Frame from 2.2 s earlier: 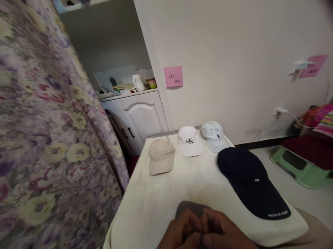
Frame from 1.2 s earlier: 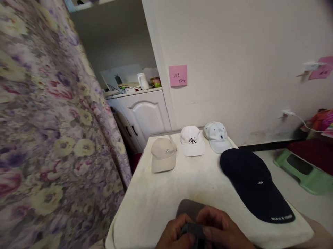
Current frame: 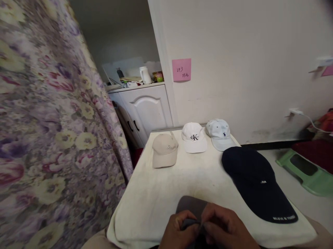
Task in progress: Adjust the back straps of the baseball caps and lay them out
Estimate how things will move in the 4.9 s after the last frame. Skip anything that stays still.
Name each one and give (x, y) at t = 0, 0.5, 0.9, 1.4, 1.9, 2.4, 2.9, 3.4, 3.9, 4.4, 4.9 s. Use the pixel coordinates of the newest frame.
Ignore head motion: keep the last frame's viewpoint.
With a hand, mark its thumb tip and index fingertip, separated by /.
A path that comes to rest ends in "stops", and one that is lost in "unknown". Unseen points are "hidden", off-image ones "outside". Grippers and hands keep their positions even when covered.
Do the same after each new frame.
gray baseball cap with Always lettering: (196, 223) (194, 224) (197, 226) (199, 227) (202, 226) (202, 228) stops
left hand: (201, 230)/(198, 232) (203, 231)/(202, 232) (209, 234)/(205, 232) (207, 236)/(206, 234) (208, 238)/(202, 236) (207, 234)/(197, 232) (205, 234)/(196, 230) (205, 235)/(199, 232) (204, 233)/(199, 230) (202, 241)/(203, 235) (201, 241)/(202, 235)
right hand: (202, 225)/(205, 229) (208, 229)/(212, 232) (214, 231)/(215, 231) (213, 226)/(216, 229) (212, 225)/(213, 226) (207, 228)/(211, 226) (212, 228)/(213, 225) (216, 235)/(214, 229) (213, 235)/(214, 231) (218, 237)/(214, 233) (218, 235)/(215, 232)

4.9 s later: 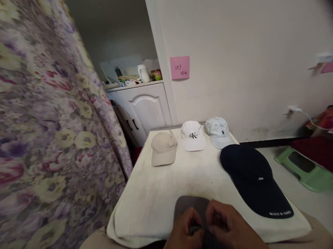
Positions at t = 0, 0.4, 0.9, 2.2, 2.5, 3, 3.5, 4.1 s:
left hand: (198, 236)/(199, 230) (202, 237)/(200, 231) (203, 231)/(197, 228) (197, 217)/(193, 226) (195, 214)/(192, 221) (192, 227)/(192, 231) (194, 227)/(189, 229) (189, 226)/(188, 226)
right hand: (214, 230)/(211, 227) (213, 230)/(210, 227) (212, 233)/(207, 224) (207, 238)/(197, 222) (205, 236)/(199, 223) (204, 238)/(198, 227) (204, 238)/(196, 226) (208, 237)/(201, 225)

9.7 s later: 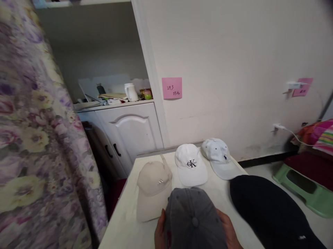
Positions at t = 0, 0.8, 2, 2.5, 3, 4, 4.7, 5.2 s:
gray baseball cap with Always lettering: (194, 221) (198, 228) (200, 243) outside (213, 246) (217, 228) (219, 229) (220, 233)
left hand: (176, 204)/(181, 197) (171, 206)/(175, 197) (154, 233)/(163, 229) (170, 239)/(176, 234) (180, 225)/(182, 212) (196, 218)/(197, 212) (199, 228)/(191, 215) (204, 231)/(196, 215)

